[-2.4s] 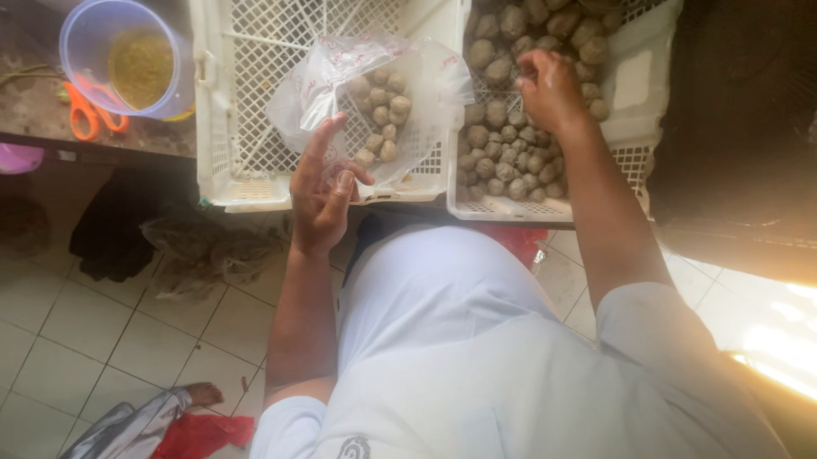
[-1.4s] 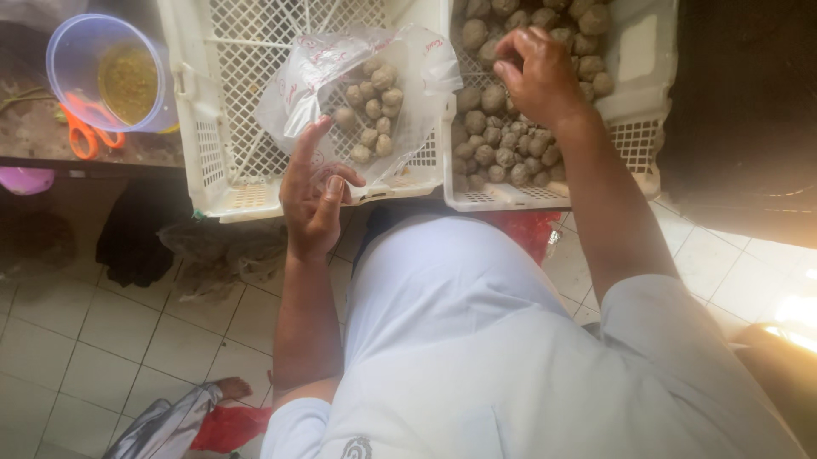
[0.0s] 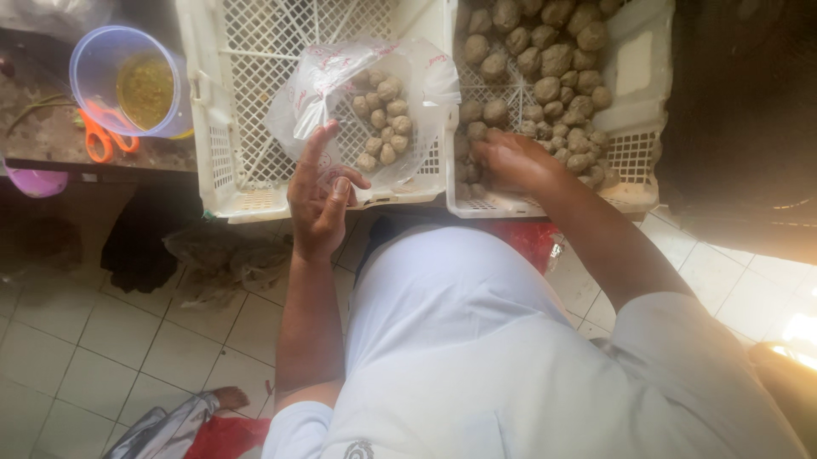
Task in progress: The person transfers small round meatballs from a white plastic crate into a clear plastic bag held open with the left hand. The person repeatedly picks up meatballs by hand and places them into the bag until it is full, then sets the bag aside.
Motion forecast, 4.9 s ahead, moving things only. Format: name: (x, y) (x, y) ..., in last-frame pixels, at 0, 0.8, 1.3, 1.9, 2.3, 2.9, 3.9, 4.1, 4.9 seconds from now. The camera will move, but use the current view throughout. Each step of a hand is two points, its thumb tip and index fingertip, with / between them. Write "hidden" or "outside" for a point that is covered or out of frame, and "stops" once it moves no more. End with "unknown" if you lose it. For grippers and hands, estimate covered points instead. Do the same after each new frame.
small round meatball: hidden hidden hidden hidden hidden hidden (568, 92) (561, 91) (438, 148)
right hand: (480, 174)/(474, 160) (500, 170)/(496, 150) (497, 172)/(486, 164) (461, 120)/(458, 111) (558, 118)/(536, 104) (554, 117)/(540, 100) (559, 87)/(567, 66) (561, 100)/(571, 72) (442, 152)/(437, 146)

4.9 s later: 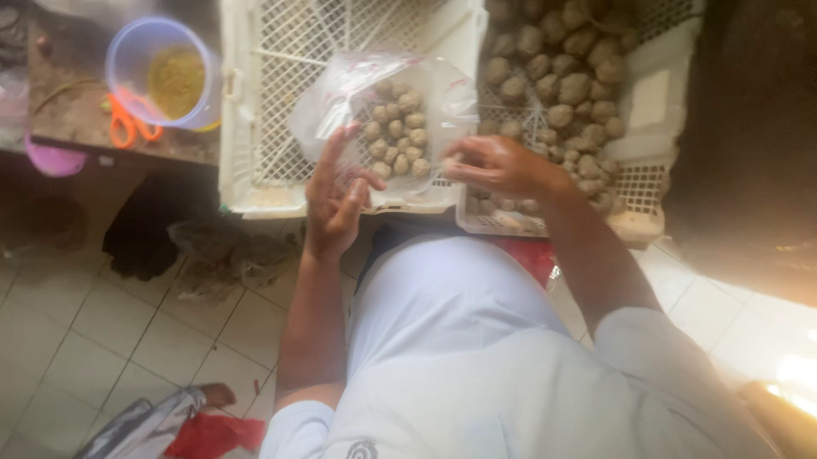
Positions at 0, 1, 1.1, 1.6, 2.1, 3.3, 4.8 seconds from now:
clear plastic bag: (386, 121) (379, 128) (379, 129) (372, 131) (387, 120) (382, 128) (393, 114)
right hand: (453, 171)/(448, 164) (578, 122)/(576, 106) (576, 121)/(573, 105) (514, 163)/(508, 145) (582, 103)/(589, 79) (590, 127)/(596, 106) (550, 153)/(554, 130)

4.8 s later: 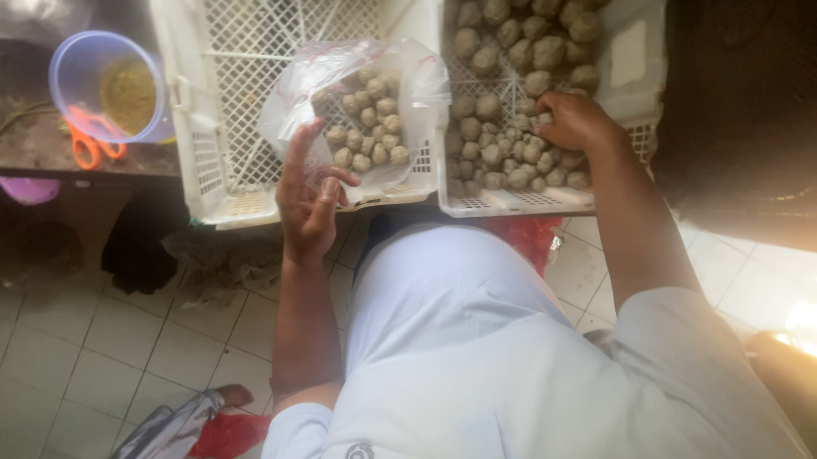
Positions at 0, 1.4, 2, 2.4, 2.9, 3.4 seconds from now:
clear plastic bag: (357, 112) (349, 125) (345, 124) (357, 115) (346, 125) (356, 115)
right hand: (534, 133)/(537, 108) (513, 124)/(519, 102) (503, 84)/(501, 66) (555, 115)/(558, 98) (473, 163)/(460, 145) (538, 119)/(513, 103)

